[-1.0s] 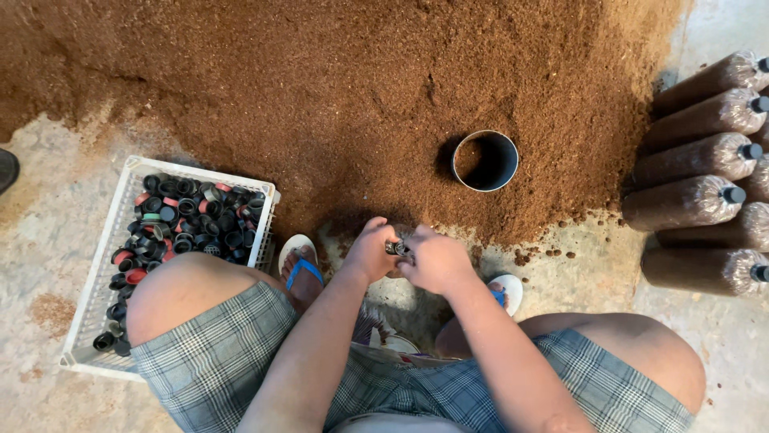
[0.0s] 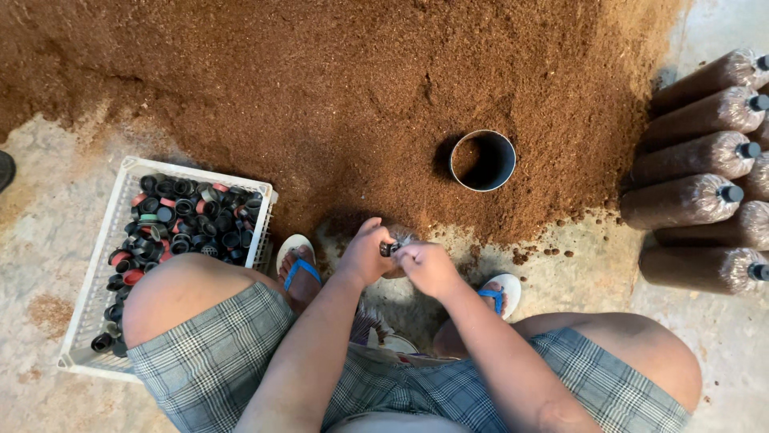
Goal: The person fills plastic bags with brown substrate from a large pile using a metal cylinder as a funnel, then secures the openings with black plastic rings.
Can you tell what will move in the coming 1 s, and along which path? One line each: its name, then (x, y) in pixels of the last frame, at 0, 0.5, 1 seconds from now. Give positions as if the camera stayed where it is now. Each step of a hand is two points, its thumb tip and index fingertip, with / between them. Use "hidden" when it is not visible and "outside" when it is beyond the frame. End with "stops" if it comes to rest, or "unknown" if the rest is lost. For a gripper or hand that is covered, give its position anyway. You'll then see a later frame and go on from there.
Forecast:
right hand: (402, 256)/(395, 260) (395, 256)/(399, 248) (388, 260)/(392, 243)

